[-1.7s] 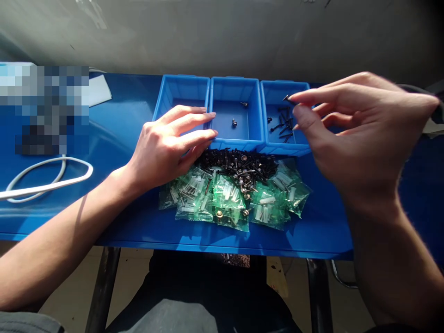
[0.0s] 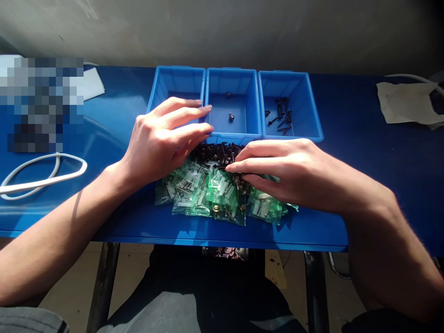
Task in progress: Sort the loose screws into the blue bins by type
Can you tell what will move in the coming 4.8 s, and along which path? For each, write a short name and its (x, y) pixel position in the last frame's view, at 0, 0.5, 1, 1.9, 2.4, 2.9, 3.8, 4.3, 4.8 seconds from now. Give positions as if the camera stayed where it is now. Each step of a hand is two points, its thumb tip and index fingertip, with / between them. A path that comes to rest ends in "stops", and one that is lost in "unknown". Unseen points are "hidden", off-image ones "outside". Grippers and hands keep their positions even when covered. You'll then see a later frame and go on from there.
short round-headed screw: (216, 208) (216, 208) (216, 208) (215, 202) (215, 199) (237, 105) hidden hidden hidden
short round-headed screw: hidden hidden (232, 174) (225, 102) (225, 102) hidden hidden hidden hidden
long black screw: hidden hidden hidden hidden hidden hidden hidden (229, 170) (225, 178)
right hand: (248, 170)/(229, 178) (243, 178)/(233, 185) (235, 173)/(234, 178) (214, 205)/(218, 212) (225, 193)/(218, 208) (214, 203)/(217, 212) (234, 179)/(230, 187) (241, 167)/(232, 180) (232, 179)/(232, 190)

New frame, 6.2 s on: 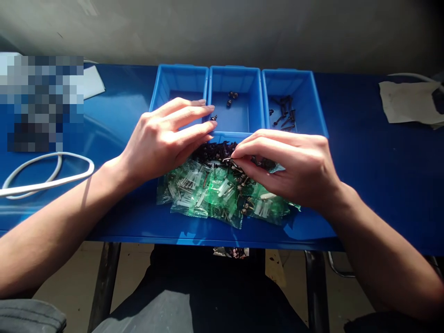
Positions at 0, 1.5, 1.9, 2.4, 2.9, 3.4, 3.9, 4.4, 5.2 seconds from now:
short round-headed screw: hidden hidden hidden hidden hidden (227, 156) (233, 115) hidden hidden
right hand: (238, 157)/(231, 162) (238, 160)/(228, 170) (240, 156)/(225, 162) (238, 158)/(227, 164) (239, 157)/(226, 163) (238, 158)/(226, 163) (273, 117)/(260, 95) (230, 160)/(222, 163) (245, 148)/(248, 145)

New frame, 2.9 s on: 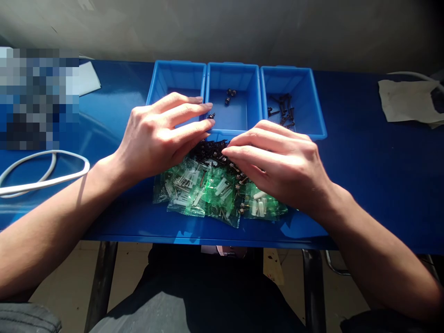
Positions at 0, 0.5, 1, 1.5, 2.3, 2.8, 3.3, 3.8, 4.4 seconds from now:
short round-headed screw: hidden (225, 154) (229, 113) hidden hidden hidden hidden hidden hidden
right hand: (236, 156)/(224, 162) (236, 156)/(223, 162) (270, 114)/(257, 91) (228, 159)/(219, 162) (242, 146)/(245, 143) (232, 163)/(213, 161) (226, 164)/(219, 172) (228, 160)/(223, 168) (247, 136)/(237, 134)

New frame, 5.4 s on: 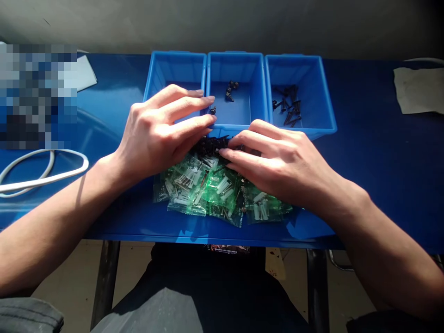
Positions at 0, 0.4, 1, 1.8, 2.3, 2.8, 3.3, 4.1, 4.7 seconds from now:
long black screw: hidden hidden hidden hidden hidden hidden hidden (234, 150) (226, 140)
left hand: (204, 132)/(215, 122) (206, 131)/(214, 123) (208, 132)/(213, 123) (204, 132)/(215, 124) (206, 131)/(216, 124) (202, 132)/(217, 126) (203, 130)/(216, 126) (203, 131)/(217, 126) (232, 151)/(232, 139)
right hand: (235, 155)/(227, 156) (230, 156)/(220, 159) (225, 156)/(223, 161) (272, 110)/(256, 101) (235, 159)/(226, 168) (248, 130)/(244, 130) (272, 114)/(266, 113) (245, 145)/(231, 145) (248, 136)/(233, 145)

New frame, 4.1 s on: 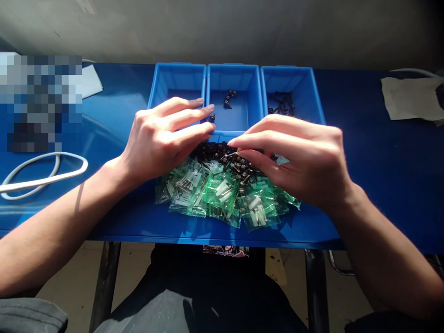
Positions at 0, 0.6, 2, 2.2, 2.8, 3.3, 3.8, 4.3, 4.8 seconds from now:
long black screw: (232, 154) (225, 145) hidden hidden hidden hidden hidden hidden hidden
left hand: (203, 137)/(216, 132) (230, 155)/(230, 145) (202, 136)/(217, 124) (203, 135)/(219, 124) (204, 135)/(210, 124) (204, 136)/(211, 126) stops
right hand: (243, 149)/(230, 150) (245, 142)/(231, 150) (249, 156)/(241, 164) (251, 154)/(242, 158) (244, 137)/(248, 108) (240, 161)/(228, 165) (237, 163)/(224, 170) (244, 160)/(231, 166) (238, 160)/(228, 166)

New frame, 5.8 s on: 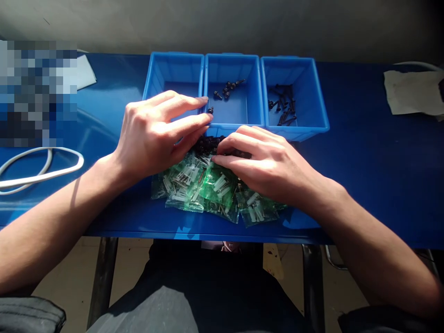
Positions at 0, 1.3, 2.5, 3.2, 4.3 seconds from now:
left hand: (202, 129)/(213, 122) (225, 160)/(230, 131) (209, 128)/(216, 117) (209, 132)/(214, 120) (204, 131)/(214, 121)
right hand: (227, 157)/(216, 161) (237, 146)/(226, 159) (236, 153)/(236, 158) (241, 131)/(249, 136) (234, 149)/(235, 146)

